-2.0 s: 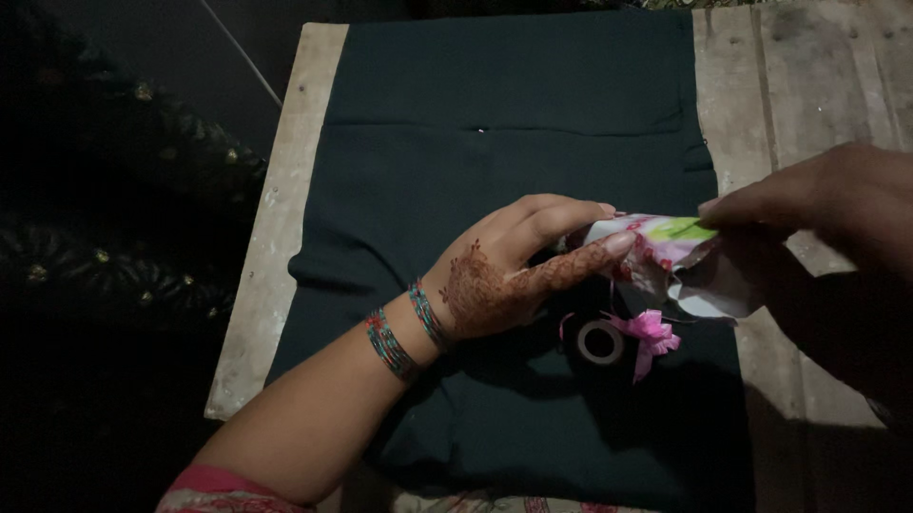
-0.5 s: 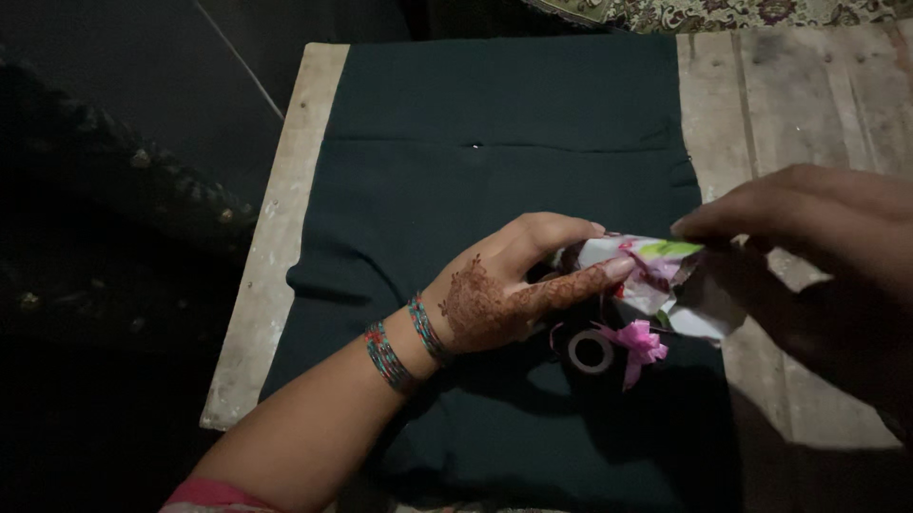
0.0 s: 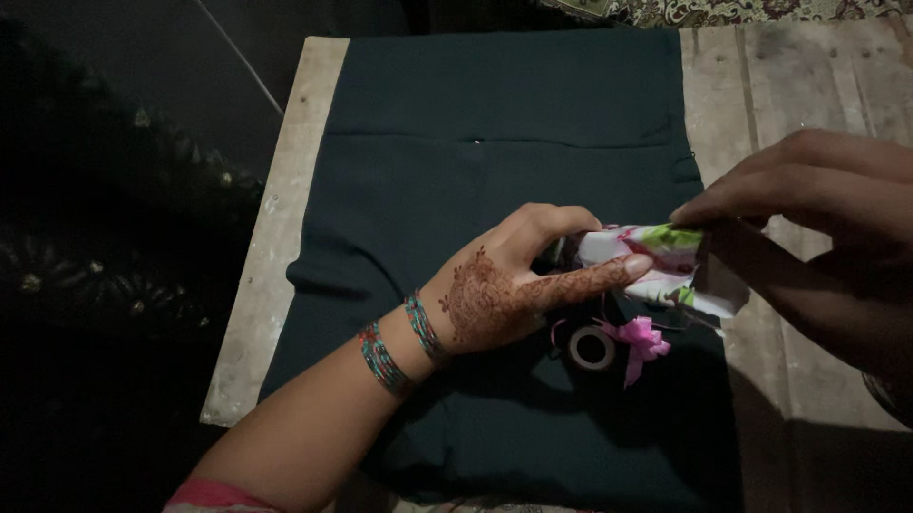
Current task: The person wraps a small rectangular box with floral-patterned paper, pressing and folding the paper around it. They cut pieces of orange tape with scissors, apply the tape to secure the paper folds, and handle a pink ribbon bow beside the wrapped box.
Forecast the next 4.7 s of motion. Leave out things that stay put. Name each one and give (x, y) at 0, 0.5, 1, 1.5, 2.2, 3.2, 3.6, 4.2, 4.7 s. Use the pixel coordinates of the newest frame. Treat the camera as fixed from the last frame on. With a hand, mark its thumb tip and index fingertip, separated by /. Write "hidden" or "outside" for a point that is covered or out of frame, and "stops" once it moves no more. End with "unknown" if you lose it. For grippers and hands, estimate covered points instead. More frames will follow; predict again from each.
box wrapped in floral paper: (642, 262) (633, 252) (633, 246) (598, 214) (592, 224) (593, 229) (586, 228) (593, 243) (598, 240)
left hand: (581, 275)/(639, 274) (599, 285)/(641, 252) (604, 284)/(636, 252) (571, 266)/(589, 218) (575, 271)/(590, 226) (584, 284)/(595, 236) (576, 278)/(580, 251) (583, 289)/(583, 272) (590, 282)/(589, 263)
right hand: (703, 234)/(688, 209) (679, 243)/(666, 201) (694, 213)/(683, 178) (673, 253)/(669, 201) (647, 273)/(631, 230) (631, 281)/(625, 232) (631, 296)/(620, 235) (626, 284)/(619, 265) (633, 288)/(633, 262)

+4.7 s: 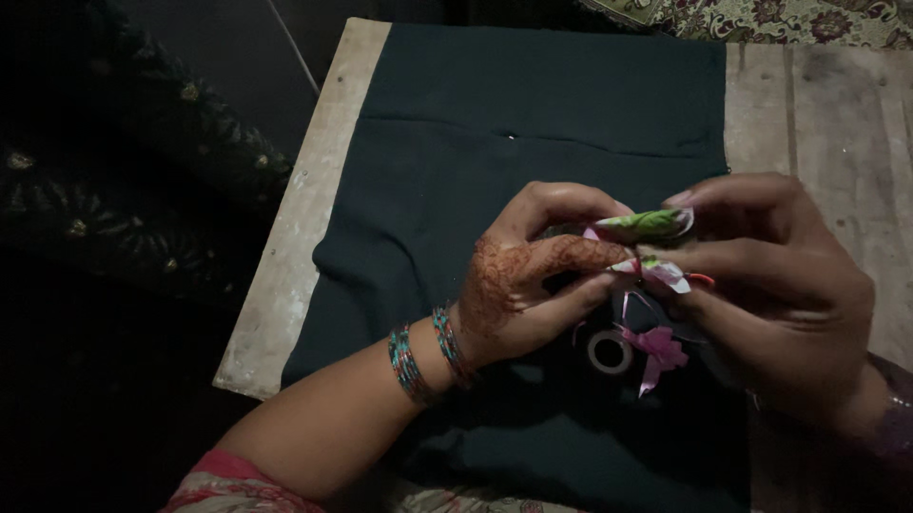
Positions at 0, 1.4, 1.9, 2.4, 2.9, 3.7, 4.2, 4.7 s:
left hand: (620, 285)/(622, 266) (619, 288)/(634, 255) (635, 280)/(643, 243) (625, 281)/(635, 246) (622, 275)/(632, 241) (612, 273)/(629, 243) (607, 279)/(622, 252) (614, 271)/(618, 251)
right hand: (666, 295)/(669, 269) (687, 301)/(685, 283) (745, 281)/(765, 248) (688, 304)/(691, 244) (771, 255)/(770, 220) (672, 268)/(669, 245) (655, 275)/(659, 257) (657, 269)/(657, 253)

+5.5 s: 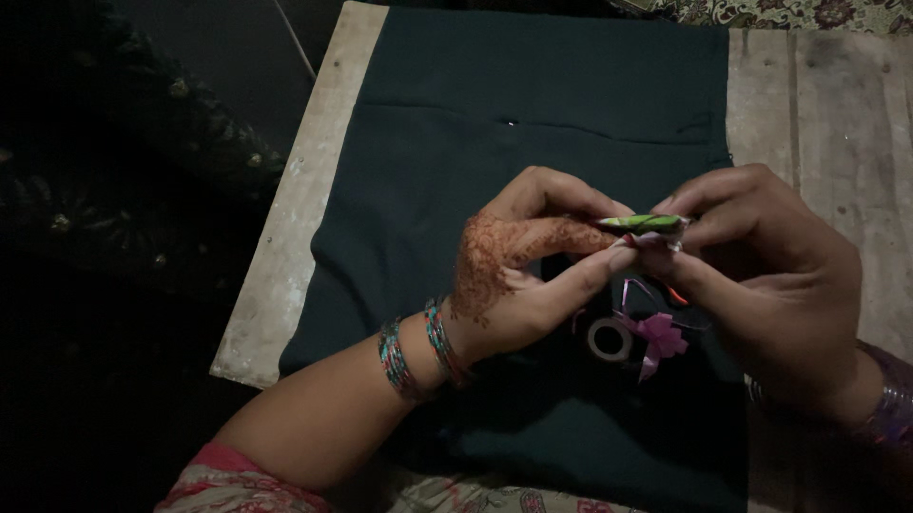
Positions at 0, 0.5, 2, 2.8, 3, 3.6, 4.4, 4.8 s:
box wrapped in floral paper: (635, 235) (638, 199) (610, 194) (607, 192) (618, 184) (633, 187) (613, 193) (623, 187)
left hand: (619, 260)/(618, 249) (618, 208)/(614, 152) (596, 184)/(610, 174) (590, 183)/(600, 174) (603, 205)/(611, 179) (621, 224)/(624, 177) (623, 232)/(635, 155) (622, 226)/(645, 165)
right hand: (662, 258)/(668, 246) (669, 213)/(703, 173) (644, 189)/(651, 172) (648, 215)/(644, 159) (667, 214)/(655, 170) (680, 219)/(659, 152) (651, 232)/(638, 203) (654, 229)/(644, 203)

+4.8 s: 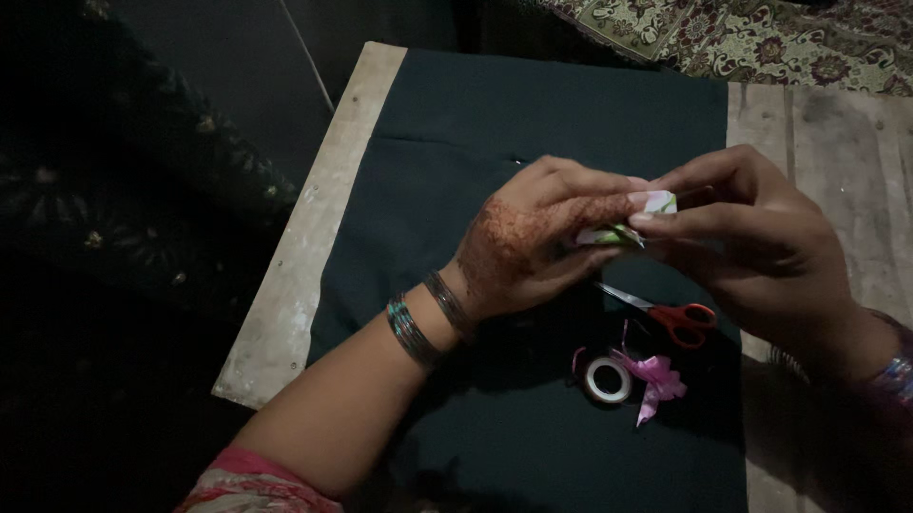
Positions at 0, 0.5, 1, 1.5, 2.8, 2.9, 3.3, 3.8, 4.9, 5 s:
box wrapped in floral paper: (622, 221) (632, 222) (624, 219) (628, 228) (629, 225) (627, 227) (632, 223) (629, 225) (634, 232) (641, 234)
left hand: (622, 258)/(641, 201) (626, 257)/(632, 224) (626, 258)/(642, 200) (634, 264)/(654, 208) (630, 257)/(647, 206) (627, 257)/(643, 205) (624, 250)/(639, 203) (628, 252)/(637, 202) (637, 265)/(628, 210) (643, 270)/(648, 235)
right hand: (652, 261)/(642, 236) (654, 257)/(651, 201) (652, 261)/(652, 232) (637, 267)/(651, 231) (679, 265)/(683, 209) (679, 275)/(679, 218) (672, 256)/(675, 206) (658, 260)/(668, 197) (675, 248)/(676, 208) (668, 249)/(672, 217)

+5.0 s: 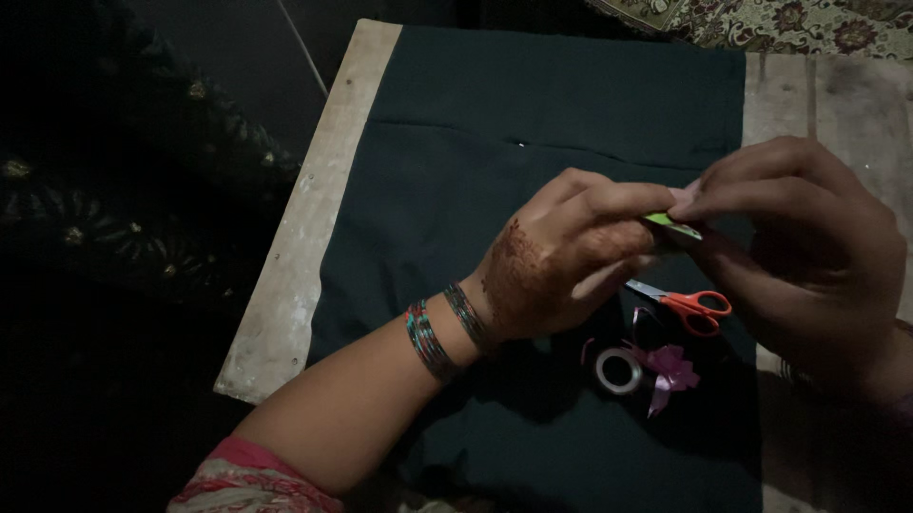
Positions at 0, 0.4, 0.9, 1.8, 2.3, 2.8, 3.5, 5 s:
box wrapped in floral paper: (659, 228) (659, 231) (656, 226) (574, 214) (556, 209) (555, 209) (551, 234) (551, 234)
orange tape roll: (618, 370) (618, 370) (618, 370) (618, 370) (618, 370) (624, 334) (656, 256) (635, 210)
left hand: (659, 265)/(666, 229) (663, 271)/(677, 242) (660, 265)/(670, 223) (570, 131)/(560, 119) (542, 131)/(539, 118) (547, 127)/(546, 100) (658, 291)/(670, 220) (605, 192)/(634, 186)
right hand: (686, 243)/(692, 210) (689, 246)/(694, 226) (679, 246)/(687, 223) (661, 211)/(650, 195) (635, 337)/(607, 313) (634, 322)/(615, 296) (659, 245)/(639, 245) (668, 233)/(650, 225)

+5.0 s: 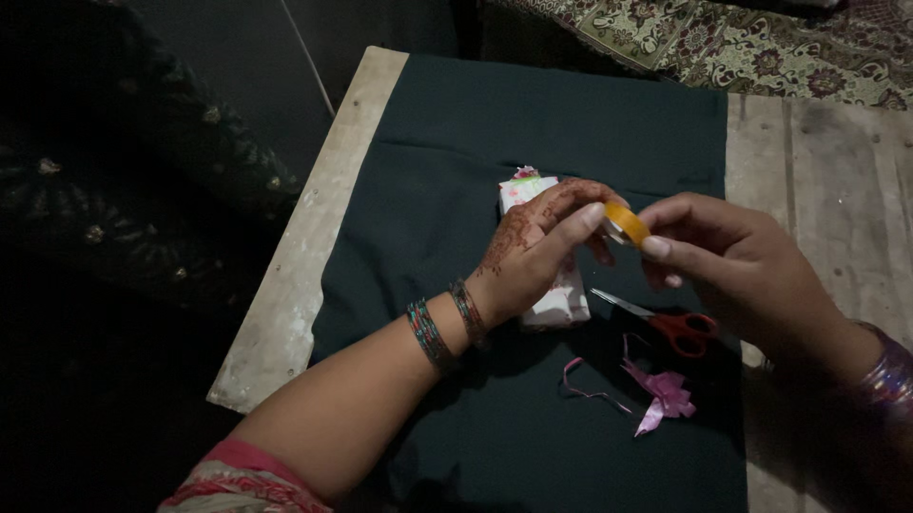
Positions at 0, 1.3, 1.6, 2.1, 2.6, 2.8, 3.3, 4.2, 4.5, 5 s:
orange tape roll: (625, 224) (638, 242) (647, 248) (642, 258) (633, 262) stops
left hand: (595, 209)/(622, 204) (625, 244)/(622, 248) (620, 252)/(636, 249) (617, 254)/(628, 261) (620, 258)/(616, 271) (612, 252)/(626, 264) (619, 253)/(637, 260) (625, 259)/(617, 276) stops
right hand: (654, 250)/(637, 242) (662, 236)/(636, 235) (672, 237)/(643, 241) (668, 258)/(645, 260) (653, 265)/(637, 266) stops

